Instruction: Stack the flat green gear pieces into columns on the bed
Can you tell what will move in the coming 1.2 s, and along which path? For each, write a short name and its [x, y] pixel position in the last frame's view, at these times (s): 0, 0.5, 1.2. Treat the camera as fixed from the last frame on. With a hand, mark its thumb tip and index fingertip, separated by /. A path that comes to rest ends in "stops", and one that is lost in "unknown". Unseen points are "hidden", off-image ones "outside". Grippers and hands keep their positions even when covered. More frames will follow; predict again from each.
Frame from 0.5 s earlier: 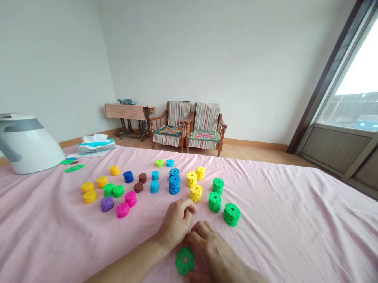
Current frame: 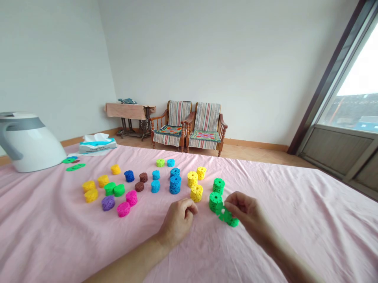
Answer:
left hand: [187, 215]/[197, 216] [186, 215]/[196, 216] [195, 240]/[197, 251]
right hand: [224, 206]/[227, 212] [237, 201]/[239, 206] [239, 191]/[239, 198]

